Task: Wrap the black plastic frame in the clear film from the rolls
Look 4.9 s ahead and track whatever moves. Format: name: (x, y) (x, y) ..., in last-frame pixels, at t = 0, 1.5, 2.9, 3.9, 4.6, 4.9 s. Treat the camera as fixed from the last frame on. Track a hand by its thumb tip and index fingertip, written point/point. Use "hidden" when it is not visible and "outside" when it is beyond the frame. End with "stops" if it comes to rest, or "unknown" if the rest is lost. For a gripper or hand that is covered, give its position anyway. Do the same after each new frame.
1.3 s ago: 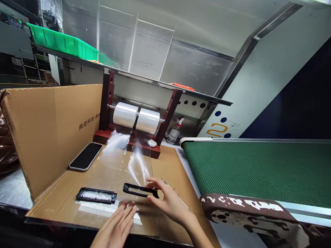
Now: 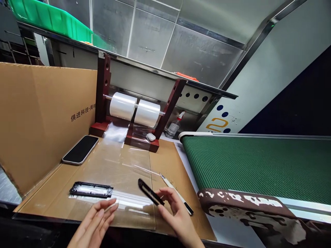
black plastic frame: (151, 193) (167, 156) (151, 165) (144, 168) (137, 170) (128, 182)
clear film strip: (137, 176) (141, 159) (143, 172) (141, 176) (138, 177) (137, 175)
left hand: (102, 205)/(108, 198) (151, 144)/(151, 146) (135, 184)/(133, 187) (125, 186)/(124, 191) (117, 191)/(117, 197) (113, 192)/(110, 199)
right hand: (160, 203)/(160, 190) (178, 161)/(178, 158) (165, 178)/(162, 164) (161, 185)/(156, 166) (155, 189)/(152, 169) (139, 201)/(140, 180)

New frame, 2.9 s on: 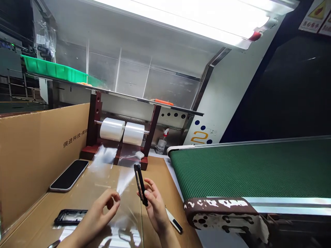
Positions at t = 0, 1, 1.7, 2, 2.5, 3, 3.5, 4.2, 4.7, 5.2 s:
black plastic frame: (141, 185) (133, 187) (126, 190) (116, 204) (120, 218) (120, 221) (113, 227) stops
clear film strip: (126, 186) (124, 190) (122, 191) (121, 190) stops
left hand: (120, 201)/(119, 205) (111, 204)/(109, 209) (103, 209)/(103, 217) (99, 211)/(97, 221) (99, 220)/(95, 227) (96, 221)/(97, 215) (92, 231)/(97, 224) (91, 224)/(95, 221) (93, 215)/(92, 223) (93, 218)/(91, 226)
right hand: (146, 191)/(146, 179) (140, 196)/(138, 181) (134, 199)/(135, 183) (123, 216)/(125, 196) (130, 228)/(128, 207) (133, 233)/(126, 213) (129, 234)/(119, 217) (126, 236)/(117, 219) (141, 206)/(145, 193) (140, 199)/(118, 206)

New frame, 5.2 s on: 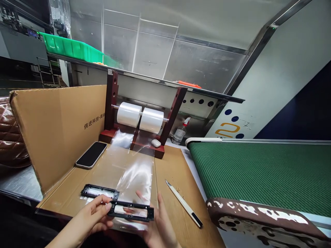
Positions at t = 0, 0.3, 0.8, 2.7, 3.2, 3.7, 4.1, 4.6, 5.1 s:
black plastic frame: (131, 211) (129, 211) (133, 214) (137, 210) (136, 210) (141, 206) stops
black plastic frame: (100, 193) (100, 193) (100, 193) (100, 193) (100, 193) (100, 193) (100, 188) (102, 183) (96, 187)
right hand: (159, 189)/(135, 191) (171, 195)/(156, 192) (147, 225)/(148, 196) (145, 224)/(145, 191) (146, 217)/(146, 190) (116, 209)/(114, 181) (111, 196)/(108, 174) (115, 191)/(114, 173) (110, 194)/(106, 182)

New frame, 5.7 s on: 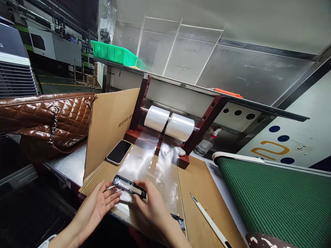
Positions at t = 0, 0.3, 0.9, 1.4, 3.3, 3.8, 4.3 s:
black plastic frame: (130, 187) (130, 187) (130, 189) (129, 190) (118, 204) stops
clear film strip: (137, 164) (136, 163) (138, 163) (138, 164) (134, 171) stops
left hand: (109, 182)/(113, 183) (113, 187)/(123, 185) (116, 190)/(116, 183) (115, 190)/(118, 185) unknown
right hand: (138, 196)/(135, 185) (138, 196)/(135, 186) (135, 204)/(134, 186) (136, 201)/(134, 185) (127, 219)/(124, 193) (127, 225)/(123, 193) (127, 217)/(124, 192)

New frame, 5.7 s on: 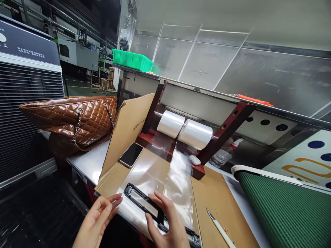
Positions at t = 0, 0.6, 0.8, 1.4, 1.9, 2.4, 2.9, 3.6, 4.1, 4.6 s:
black plastic frame: (144, 203) (137, 208) (144, 204) (135, 210) (137, 207) (138, 208) (135, 204) (133, 208) (132, 204) (131, 204)
left hand: (112, 198)/(110, 210) (112, 200)/(111, 209) (112, 200)/(110, 211) (113, 201)/(110, 210) (113, 199)/(110, 212) (114, 200)/(111, 211) (113, 200)/(110, 211) (114, 201)/(112, 202) (112, 200)/(123, 199) (118, 203)/(122, 197)
right hand: (152, 212)/(154, 194) (147, 216)/(146, 199) (152, 214)/(152, 197) (145, 219)/(141, 199) (146, 216)/(144, 199) (148, 216)/(146, 199) (146, 213)/(142, 195) (143, 218)/(138, 201) (141, 215)/(138, 199) (140, 225)/(136, 198)

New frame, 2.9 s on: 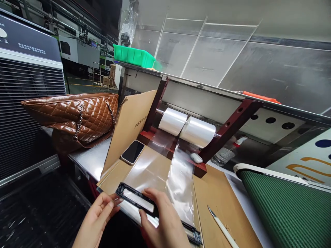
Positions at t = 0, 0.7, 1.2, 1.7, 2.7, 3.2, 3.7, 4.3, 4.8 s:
black plastic frame: (186, 231) (186, 231) (186, 231) (186, 231) (186, 231) (188, 230) (203, 234) (207, 241) (205, 241)
clear film strip: (180, 189) (180, 189) (180, 189) (180, 189) (180, 189) (180, 189) (180, 189) (185, 196) (182, 195)
left hand: (115, 196)/(112, 207) (116, 197)/(114, 197) (114, 196)/(125, 195) (120, 199)/(124, 193) (96, 195)/(100, 190) unknown
right hand: (148, 209)/(144, 191) (145, 213)/(140, 197) (143, 211)/(140, 195) (141, 221)/(138, 194) (148, 213)/(145, 191) (192, 244)/(186, 216) (200, 245)/(198, 220) outside/(207, 233) outside/(203, 232)

